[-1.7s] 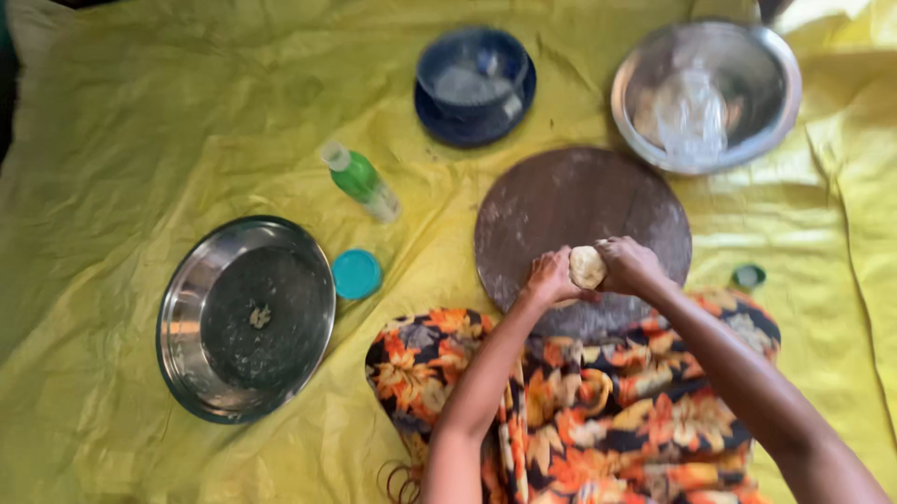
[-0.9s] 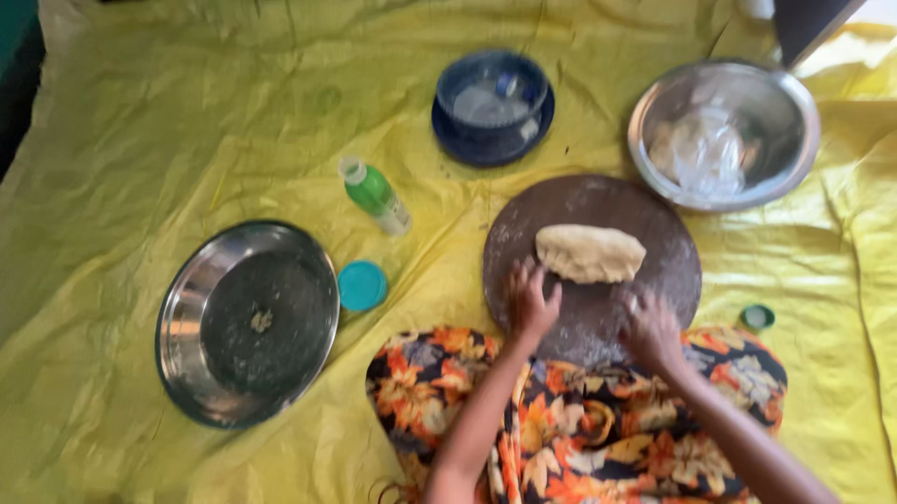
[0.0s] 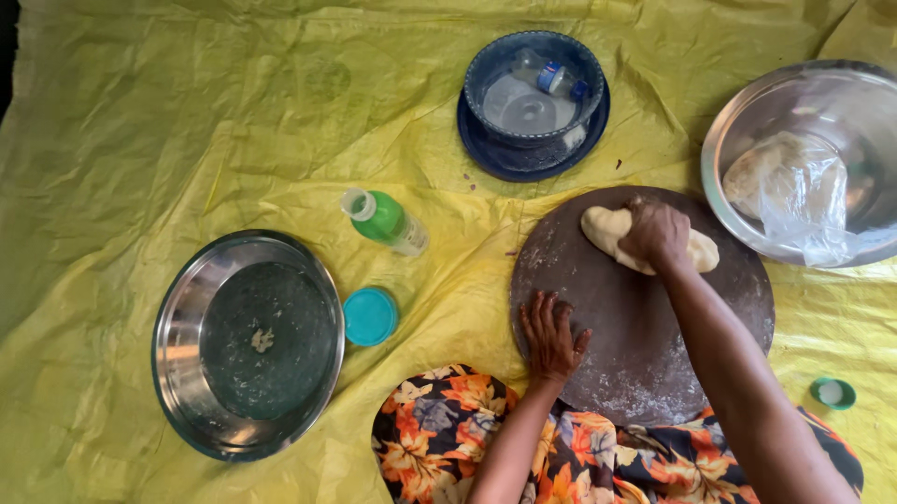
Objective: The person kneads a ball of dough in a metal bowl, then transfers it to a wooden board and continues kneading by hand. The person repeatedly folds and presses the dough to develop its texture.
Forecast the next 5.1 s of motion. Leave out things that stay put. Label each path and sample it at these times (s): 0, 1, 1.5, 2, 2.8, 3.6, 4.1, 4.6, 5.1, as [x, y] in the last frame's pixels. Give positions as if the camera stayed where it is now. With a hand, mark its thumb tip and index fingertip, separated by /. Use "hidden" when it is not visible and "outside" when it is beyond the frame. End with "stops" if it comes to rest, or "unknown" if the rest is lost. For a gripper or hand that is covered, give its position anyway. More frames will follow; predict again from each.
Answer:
pale lump of dough: [649, 241] [649, 353] [658, 330] [655, 328] [647, 310] [645, 309] [642, 311] [647, 316] [644, 306]
left hand: [588, 330]/[566, 307] [588, 340]/[587, 313] [592, 338]/[588, 307] [597, 338]/[589, 308] [701, 341]/[655, 280] [707, 383]/[652, 309] [706, 362]/[661, 299] [718, 353]/[669, 281] [723, 350]/[670, 289]
right hand: [630, 235]/[625, 211] [669, 384]/[658, 375] [638, 316]/[641, 324] [666, 314]/[669, 287] [636, 308]/[645, 275] [626, 309]/[642, 273] [624, 310]/[641, 273] [687, 338]/[679, 292] [618, 308]/[638, 273]

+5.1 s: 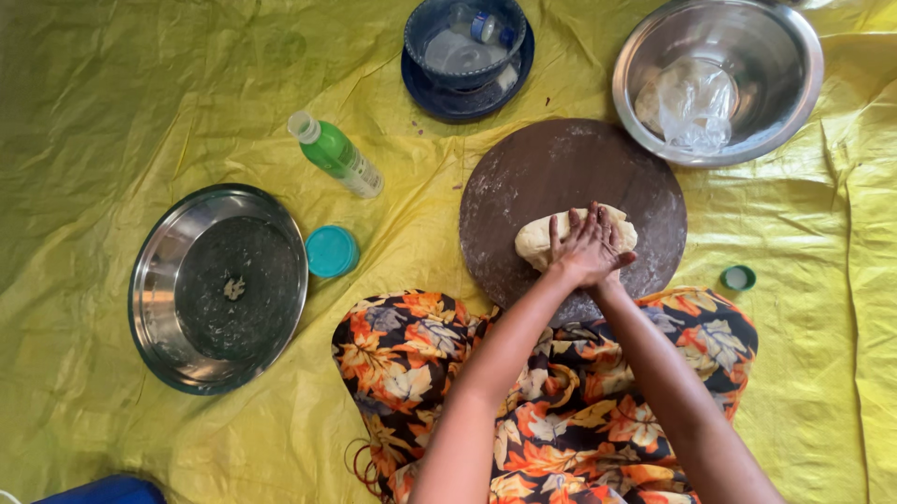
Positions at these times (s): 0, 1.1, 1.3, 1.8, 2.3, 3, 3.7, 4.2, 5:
pale lump of dough: [576, 238] [578, 259] [574, 251] [576, 255] [570, 261] [562, 267] [558, 257] [564, 280] [561, 225]
left hand: [636, 260]/[597, 221] [545, 278]/[554, 229] [551, 278]/[550, 224] [525, 229]/[500, 206] [571, 257]/[543, 226] [581, 217]/[560, 222] [580, 218]/[560, 227] [573, 238]/[563, 245] [562, 254]/[554, 228]
right hand: [557, 247]/[573, 214] [593, 248]/[586, 253] [594, 250]/[586, 247] [641, 216]/[661, 199] [543, 295]/[550, 224] [558, 257]/[572, 226] [553, 258]/[575, 241] [558, 287]/[572, 240] [567, 256]/[564, 224]

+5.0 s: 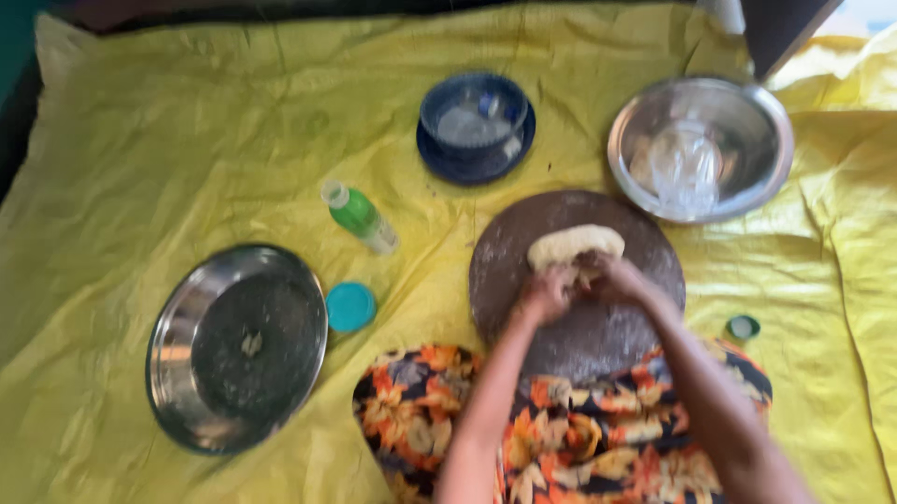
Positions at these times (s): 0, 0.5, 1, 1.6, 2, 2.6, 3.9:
pale lump of dough: [576, 249] [584, 248] [573, 225] [571, 267] [575, 272] [566, 252] [574, 281]
left hand: [579, 277]/[569, 252] [535, 285]/[514, 270] [542, 290]/[519, 272] [530, 273]/[512, 256] [572, 291]/[571, 255] [553, 240]/[555, 227] [566, 308]/[562, 257]
right hand: [584, 279]/[579, 248] [550, 277]/[545, 227] [546, 205]/[565, 202] [546, 316]/[548, 279] [580, 301]/[585, 260] [574, 229]/[566, 219] [565, 307]/[568, 255]

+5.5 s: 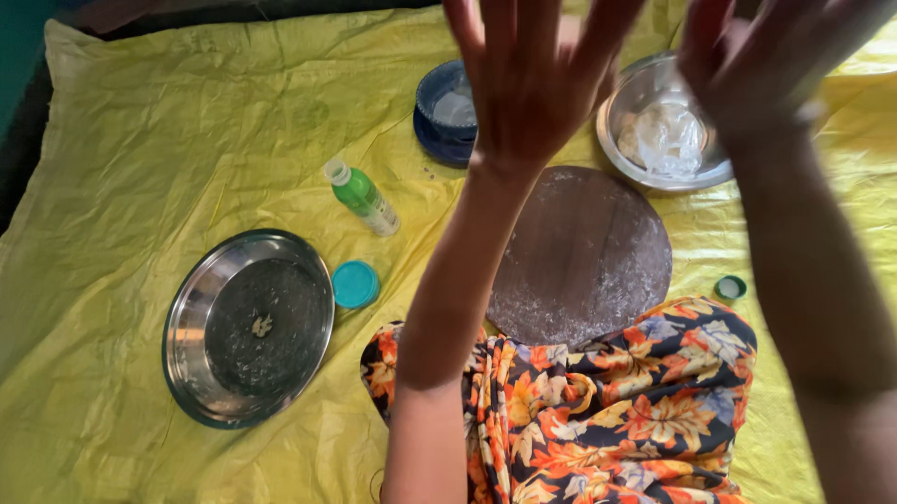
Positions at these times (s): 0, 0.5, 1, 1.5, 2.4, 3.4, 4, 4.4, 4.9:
pale lump of dough: hidden [559, 249] [554, 240] [558, 228] [565, 252] [556, 231] [552, 239] [548, 236] [559, 273]
left hand: [594, 87]/[592, 38] [535, 304]/[517, 278] [556, 277]/[552, 214] [558, 247]/[543, 221] [555, 282]/[558, 238] [556, 269]/[538, 238] [548, 233]/[534, 223] [540, 236]/[528, 220] [539, 292]/[545, 277]
right hand: [678, 27]/outside [603, 319]/[597, 294] [547, 265]/[559, 213] [551, 236]/[567, 207] [571, 262]/[603, 231] [596, 269]/[595, 237] [542, 238]/[545, 209] [552, 223]/[558, 208] [573, 297]/[568, 275]

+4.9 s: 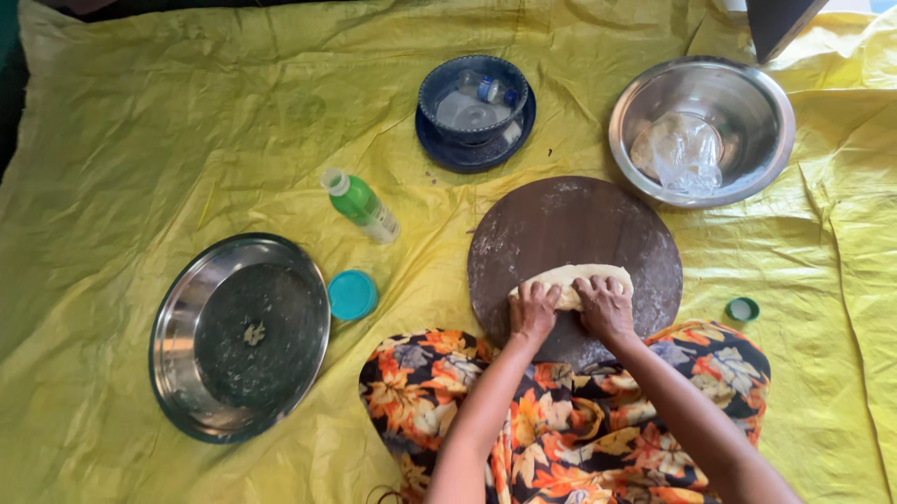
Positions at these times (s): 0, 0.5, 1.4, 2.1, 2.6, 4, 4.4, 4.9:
pale lump of dough: [572, 287] [595, 176] [573, 267] [565, 255] [568, 273] [568, 260] [568, 260] [557, 280]
left hand: [550, 305]/[556, 290] [572, 216]/[569, 183] [562, 295]/[552, 251] [542, 232]/[542, 232] [551, 270]/[553, 266] [539, 297]/[519, 279] [489, 243]/[449, 235] [555, 258]/[546, 240]
right hand: [586, 313]/[582, 290] [621, 266]/[617, 184] [586, 305]/[586, 256] [571, 233]/[572, 222] [579, 273]/[576, 259] [606, 328]/[598, 315] [650, 233]/[713, 218] [544, 277]/[552, 231]

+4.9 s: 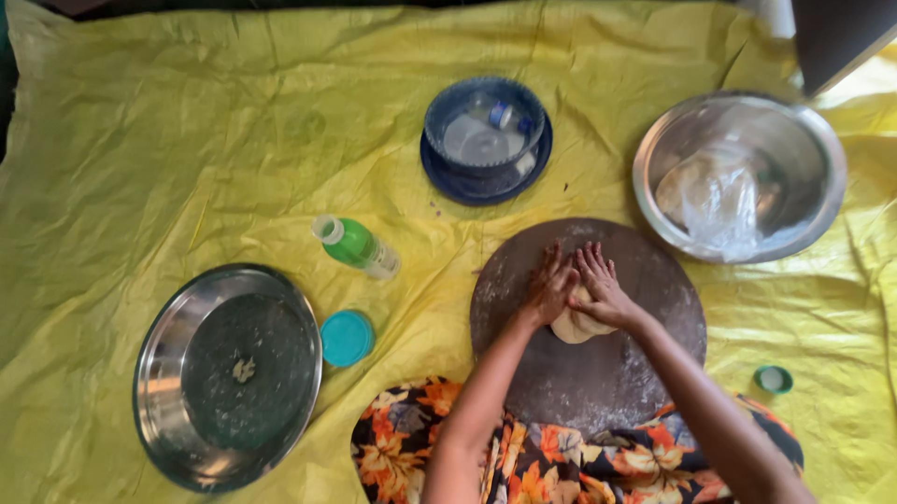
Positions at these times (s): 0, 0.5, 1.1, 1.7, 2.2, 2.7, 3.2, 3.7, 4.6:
pale lump of dough: [580, 309] [571, 332] [585, 310] [589, 349] [728, 62] [604, 266] [605, 248] [609, 258] [783, 139]
left hand: [579, 280]/[569, 255] [574, 346]/[570, 289] [570, 305]/[561, 287] [564, 358]/[568, 337] [687, 221]/[734, 192] [557, 322]/[539, 296] [551, 327]/[524, 309] [553, 328]/[526, 307] [488, 307]/[486, 303]
right hand: [565, 302]/[578, 249] [575, 340]/[573, 289] [579, 307]/[589, 286] [584, 393]/[594, 346] [769, 170]/[884, 134] [592, 356]/[591, 320] [547, 253]/[575, 216] [557, 267]/[585, 236] [627, 282]/[768, 184]

